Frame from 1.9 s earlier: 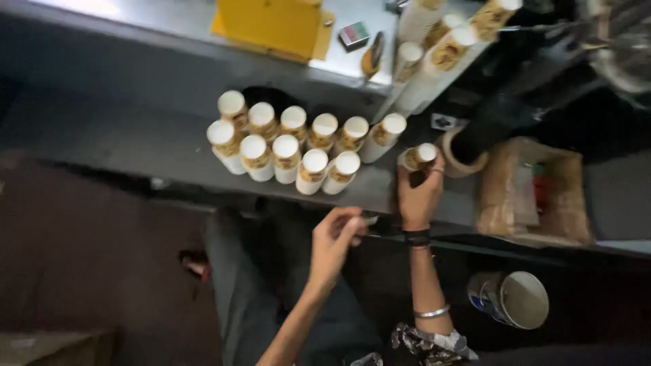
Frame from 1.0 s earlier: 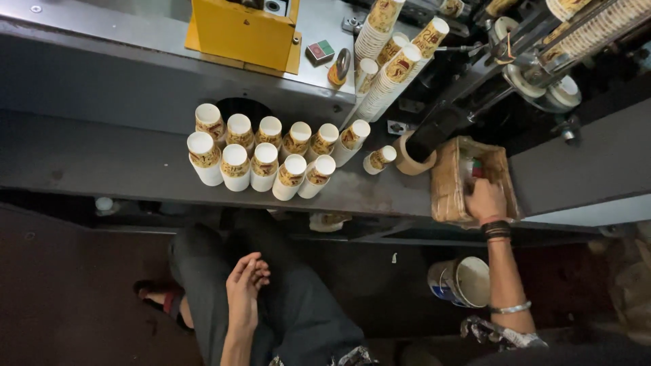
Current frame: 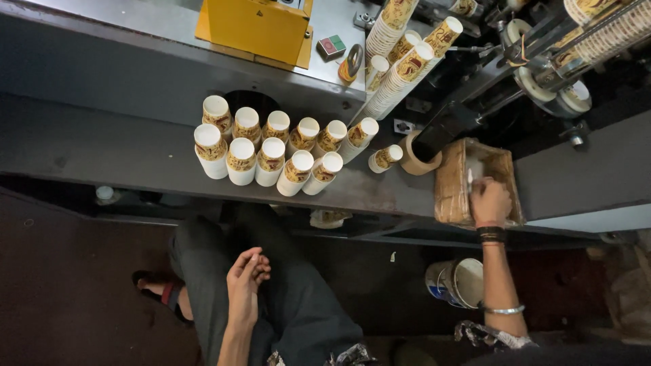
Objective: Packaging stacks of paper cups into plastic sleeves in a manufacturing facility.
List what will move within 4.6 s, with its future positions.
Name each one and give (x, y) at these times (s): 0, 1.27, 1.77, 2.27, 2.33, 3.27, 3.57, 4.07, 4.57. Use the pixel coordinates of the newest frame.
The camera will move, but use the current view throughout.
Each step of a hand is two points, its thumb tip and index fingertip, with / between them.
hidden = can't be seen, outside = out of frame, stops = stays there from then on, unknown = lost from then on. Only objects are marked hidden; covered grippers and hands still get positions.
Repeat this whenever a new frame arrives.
bundle of clear plastic sleeves: hidden (295, 257) (273, 299) (273, 305) (272, 308) (285, 308) (264, 310) (227, 325) (240, 310)
clear plastic sleeve: hidden hidden hidden hidden hidden hidden (294, 277) (265, 305) (209, 364)
left hand: (254, 255)/(262, 250) (297, 290)/(274, 265) (276, 334)/(267, 311) outside/(251, 356) outside/(248, 361) (283, 325)/(285, 307) (281, 317)/(274, 304) (241, 313)/(245, 300) (260, 291)/(263, 284)
right hand: (477, 182)/(477, 181) (316, 249)/(305, 253) (277, 281)/(275, 277) (297, 278)/(288, 276) (296, 277)/(286, 275) (285, 270)/(283, 264) (313, 247)/(308, 248) (277, 274)/(263, 265) (263, 283)/(249, 276)

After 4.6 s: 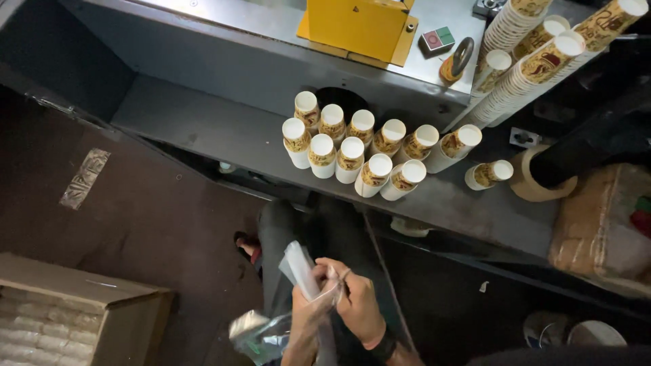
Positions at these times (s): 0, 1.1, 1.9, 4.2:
bundle of clear plastic sleeves: (309, 290) (336, 276) (347, 249) (214, 289)
stack of printed paper cups: (403, 180) (403, 180) (323, 326) hidden
clear plastic sleeve: (275, 330) (359, 321) (328, 320) hidden
left hand: (331, 278)/(335, 272) (361, 282)/(363, 282) (369, 263)/(369, 265) (215, 297)/(230, 286)
right hand: (333, 273)/(322, 262) (386, 288)/(380, 285) (361, 303)/(348, 294) (631, 250)/(628, 235)

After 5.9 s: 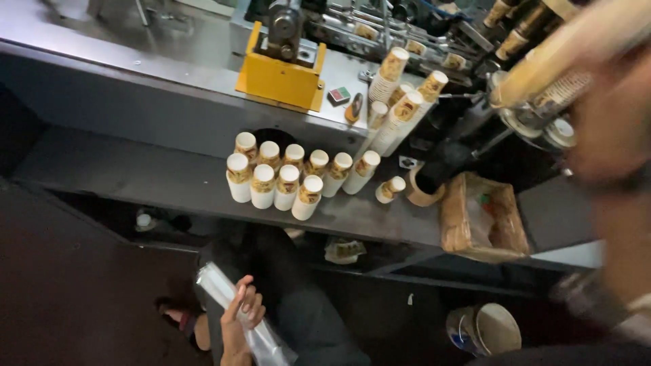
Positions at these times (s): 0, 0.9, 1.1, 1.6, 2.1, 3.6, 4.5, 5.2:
bundle of clear plastic sleeves: (244, 315) (291, 327) (297, 310) (293, 265) (259, 320) (261, 317) stops
tall stack of printed paper cups: hidden (368, 261) (392, 228) (349, 189) (351, 181) (328, 207) stops
left hand: (239, 284)/(252, 274) (289, 288)/(309, 279) (305, 274)/(316, 269) (295, 234)/(292, 217) (258, 287)/(268, 280) (257, 283)/(266, 279) stops

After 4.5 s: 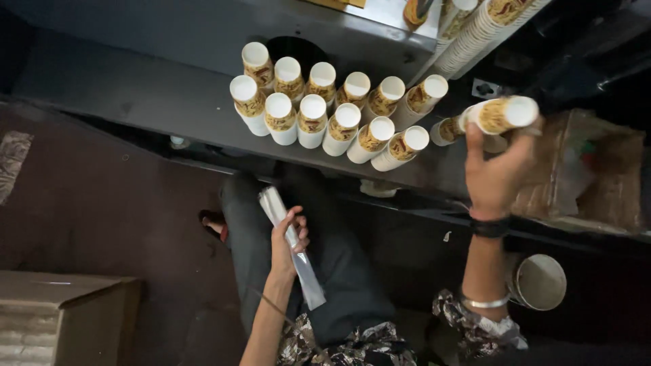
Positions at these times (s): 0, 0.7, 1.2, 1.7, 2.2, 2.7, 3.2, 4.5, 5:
bundle of clear plastic sleeves: (292, 247) (293, 247) (292, 245) (292, 246) (337, 247) (336, 253) (290, 254) stops
stack of printed paper cups: (400, 148) (400, 148) (411, 149) (416, 147) (423, 191) (436, 199) (418, 156) (411, 155) (403, 149)
single printed paper cup: hidden hidden hidden hidden hidden (371, 214) (313, 226) stops
left hand: (290, 214)/(300, 208) (291, 213)/(300, 208) (291, 212)/(300, 208) (290, 213)/(299, 209) (357, 227)/(362, 218) (354, 226)/(358, 224) (297, 223)/(300, 219) stops
right hand: (467, 129)/(506, 108) (399, 163)/(436, 129) (400, 168)/(432, 131) (402, 163)/(422, 135) (400, 206)/(430, 173) (411, 214)/(438, 181) (403, 169)/(424, 155) (498, 145)/(537, 118) (399, 159)/(423, 129)

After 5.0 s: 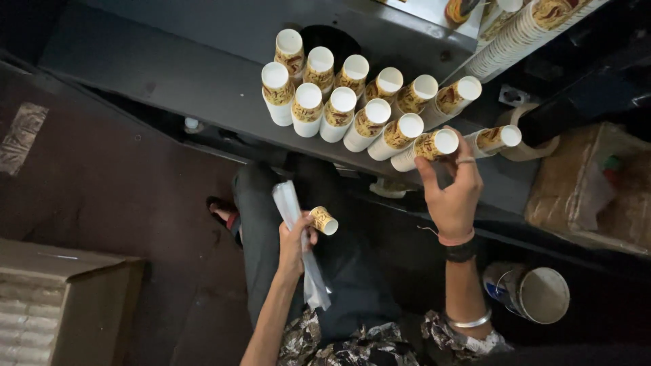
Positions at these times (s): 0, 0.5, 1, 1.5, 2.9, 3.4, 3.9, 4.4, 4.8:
bundle of clear plastic sleeves: (301, 245) (303, 244) (303, 243) (302, 244) (321, 257) (312, 250) (313, 250) (311, 253) (317, 256)
stack of printed paper cups: (424, 149) (439, 148) (448, 169) (444, 168) (422, 151) stops
left hand: (309, 216)/(311, 215) (310, 216)/(312, 216) (311, 214)/(312, 214) (310, 215)/(312, 216) (322, 232)/(337, 226) (319, 233)/(331, 220) (321, 228)/(331, 217) (318, 230)/(330, 216) (323, 238)/(336, 217)
right hand: (419, 159)/(447, 131) (426, 162)/(450, 149) (428, 177)/(459, 168) (424, 178)/(462, 154) outside unknown

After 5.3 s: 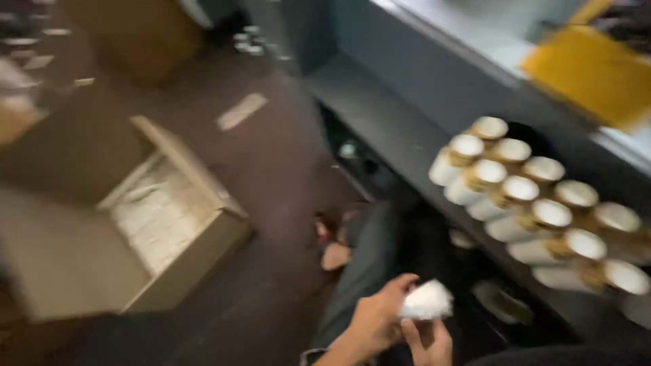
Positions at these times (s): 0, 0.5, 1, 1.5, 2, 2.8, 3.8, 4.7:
bundle of clear plastic sleeves: (425, 303) (394, 282) (386, 290) (372, 281) (388, 290) (535, 270) (372, 304) (319, 297)
stack of printed paper cups: (590, 278) (590, 278) (590, 278) (590, 278) (590, 278) (590, 278) (372, 346) (90, 197)
clear plastic sleeve: hidden (405, 299) (430, 291) (402, 316) (420, 298) outside (367, 342) (90, 197)
left hand: (416, 326)/(414, 276) (398, 314)/(404, 298) (399, 304)/(399, 306) (397, 300)/(397, 296) (403, 307)/(401, 308) (596, 290)/(593, 299) (380, 332)/(382, 327) (305, 263)/(328, 265)
right hand: (409, 324)/(423, 306) (426, 290)/(421, 291) (429, 296)/(428, 300) (419, 290)/(406, 283) (425, 320)/(421, 330) outside (432, 287)/(415, 288) (423, 324)/(415, 291)

